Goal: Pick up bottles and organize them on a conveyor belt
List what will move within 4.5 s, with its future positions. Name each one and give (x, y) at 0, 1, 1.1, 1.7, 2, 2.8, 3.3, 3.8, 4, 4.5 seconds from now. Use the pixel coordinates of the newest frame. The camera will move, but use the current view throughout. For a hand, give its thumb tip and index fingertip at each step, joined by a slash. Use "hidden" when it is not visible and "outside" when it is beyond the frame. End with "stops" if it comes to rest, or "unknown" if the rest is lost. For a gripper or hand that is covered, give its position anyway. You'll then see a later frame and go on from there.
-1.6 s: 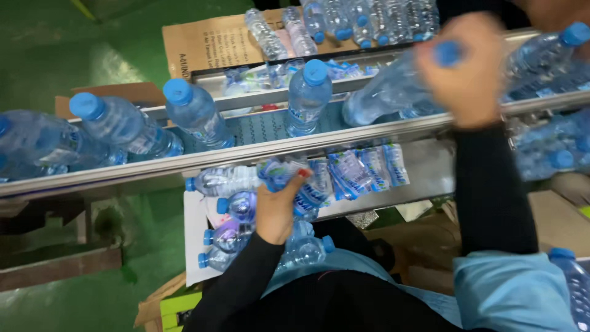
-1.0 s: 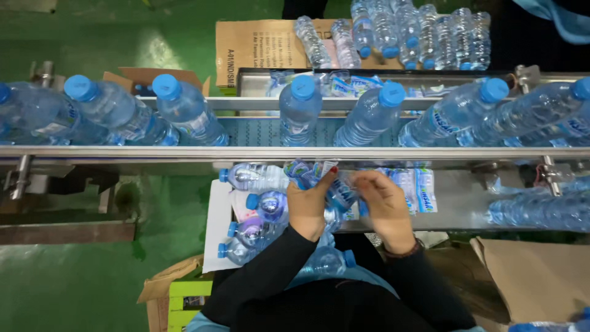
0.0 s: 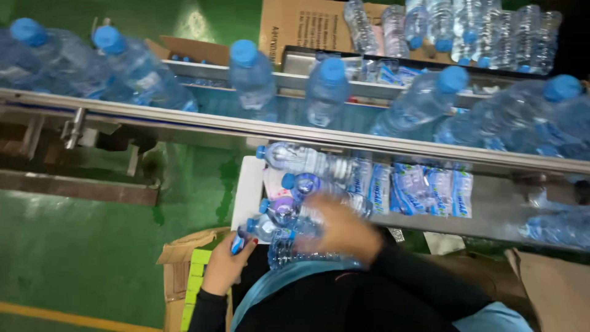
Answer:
stack of blue label sleeves: (240, 242) (251, 213) (266, 219) (312, 177) (262, 184) (267, 174) (249, 166) (218, 175) (211, 174) (235, 168)
blue-capped water bottle: (309, 249) (556, 216) (564, 214) (497, 196) stops
single blue label sleeve: hidden hidden hidden (337, 188) (348, 95) (229, 99) hidden hidden hidden hidden
single blue label sleeve: hidden hidden hidden hidden hidden (290, 184) (317, 150) (243, 65) (232, 77) (188, 91)
left hand: (254, 245)/(250, 247) (261, 227)/(269, 221) (268, 222)/(281, 220) (330, 177)/(320, 170) (267, 174)/(270, 161) (274, 165)/(264, 159) (267, 163)/(265, 149) (224, 165)/(224, 159) (217, 169)/(216, 161) (241, 159)/(240, 146)
right hand: (309, 248)/(315, 202) (541, 237)/(562, 210) (540, 225)/(554, 211) (335, 199)/(339, 184) (346, 117)/(350, 120) (289, 182)/(288, 172) (312, 142)/(312, 143) (236, 73)/(255, 76) (218, 101)/(247, 49) (330, 140)/(326, 145)

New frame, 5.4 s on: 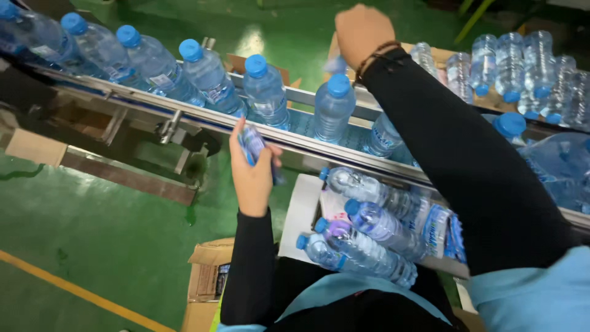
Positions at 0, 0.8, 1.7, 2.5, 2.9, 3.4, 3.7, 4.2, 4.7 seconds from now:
stack of blue label sleeves: (256, 149) (244, 182) (280, 169) (293, 177) (289, 173) (296, 174) (314, 178) (314, 175) (355, 189)
single blue label sleeve: (337, 65) (259, 86) hidden hidden hidden hidden hidden hidden hidden
single blue label sleeve: hidden hidden (358, 75) (246, 97) hidden hidden hidden hidden hidden
single blue label sleeve: hidden hidden hidden (321, 163) (329, 100) (285, 106) hidden hidden hidden
single blue label sleeve: hidden hidden hidden hidden hidden (320, 182) (404, 93) (397, 131) hidden
single blue label sleeve: hidden hidden hidden hidden hidden hidden hidden (340, 187) (436, 122)
left hand: (267, 155)/(246, 122) (244, 169)/(248, 165) (280, 165)/(281, 151) (301, 164)/(298, 162) (293, 167)/(293, 152) (309, 166)/(298, 161) (320, 171)/(321, 159) (330, 170)/(322, 165) (362, 185)/(364, 175)
right hand: (345, 36)/(349, 37) (247, 102)/(275, 55) (348, 95)/(345, 102) (332, 170)/(331, 171) (322, 107)/(345, 96) (332, 182)/(332, 175) (394, 121)/(407, 130) (356, 196)/(354, 187) (440, 133)/(456, 137)

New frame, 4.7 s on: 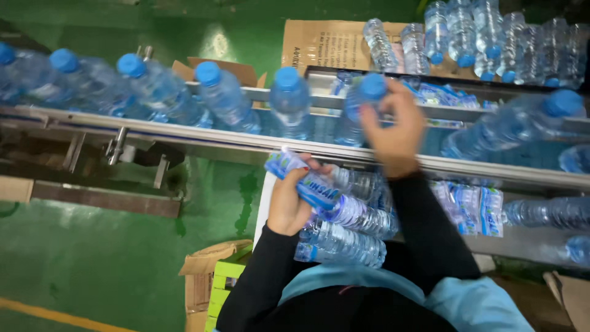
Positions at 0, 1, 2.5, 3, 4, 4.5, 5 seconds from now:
stack of blue label sleeves: (302, 180) (329, 190) (298, 169) (305, 176) (274, 182) (303, 181) (264, 181)
large blue-capped water bottle: (573, 159) (564, 185) hidden hidden hidden hidden hidden
single blue label sleeve: hidden hidden (323, 178) (371, 83) hidden hidden hidden
single blue label sleeve: hidden hidden hidden hidden (295, 188) (365, 124) (287, 96)
left hand: (309, 175)/(309, 165) (331, 182)/(336, 172) (310, 160)/(304, 157) (315, 172)/(314, 154) (286, 172)/(280, 172) (306, 168)/(314, 163) (267, 175)/(264, 168)
right hand: (371, 112)/(385, 114) outside (314, 190)/(321, 170) (381, 83)/(378, 91) (293, 193)/(296, 179) (397, 133)/(391, 150) (286, 106)/(303, 110)

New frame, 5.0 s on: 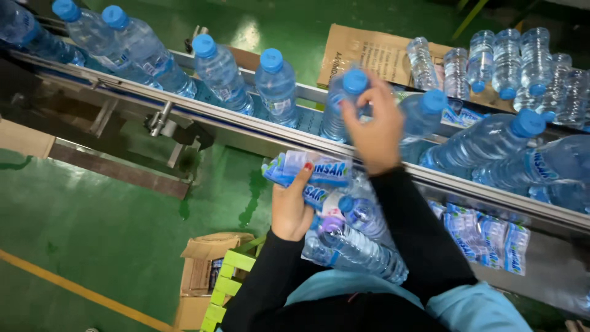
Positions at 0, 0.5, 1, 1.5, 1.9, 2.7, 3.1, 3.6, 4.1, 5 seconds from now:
stack of blue label sleeves: (306, 177) (317, 177) (316, 183) (280, 180) (255, 187) (277, 180) (273, 178) (258, 181) (269, 172) (228, 171)
single blue label sleeve: (348, 97) (297, 104) hidden hidden hidden hidden hidden hidden hidden hidden
single blue label sleeve: hidden (341, 190) (475, 92) (308, 234) (283, 70) hidden hidden hidden hidden hidden
single blue label sleeve: hidden hidden hidden hidden hidden (396, 114) (314, 87) (268, 66) (228, 89) hidden
single blue label sleeve: hidden hidden hidden hidden hidden hidden hidden hidden (289, 182) (311, 93)
left hand: (311, 171)/(307, 164) (338, 169)/(326, 164) (330, 178)/(332, 167) (293, 179)/(294, 166) (260, 181)/(258, 167) (278, 172)/(292, 154) (272, 167)/(286, 161) (258, 171)/(272, 163) (279, 161)/(274, 163) (224, 161)/(227, 158)
right hand: (346, 106)/(364, 113) (352, 187)/(355, 181) (492, 107)/(477, 123) (310, 235)/(321, 250) (281, 83)/(306, 83) (430, 116)/(416, 127) (311, 100)/(337, 78) (259, 88)/(283, 48) (290, 183)/(292, 178) (322, 92)/(323, 118)

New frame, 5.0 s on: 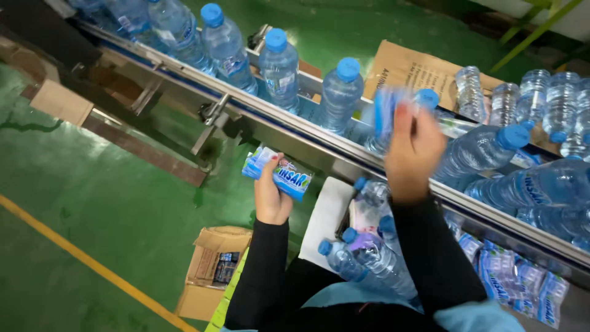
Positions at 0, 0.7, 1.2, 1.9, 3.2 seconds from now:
stack of blue label sleeves: (278, 172) (295, 176) (302, 184) (289, 179) (345, 188)
single blue label sleeve: hidden (316, 186) (361, 95) (302, 90) hidden
left hand: (277, 162)/(279, 159) (311, 164)/(304, 164) (309, 180)/(321, 163) (295, 169)/(293, 162) (350, 171)/(357, 169)
right hand: (405, 112)/(397, 137) (325, 181)/(326, 178) (363, 97)/(379, 106) (312, 189)/(315, 184) (475, 253)/(482, 236)

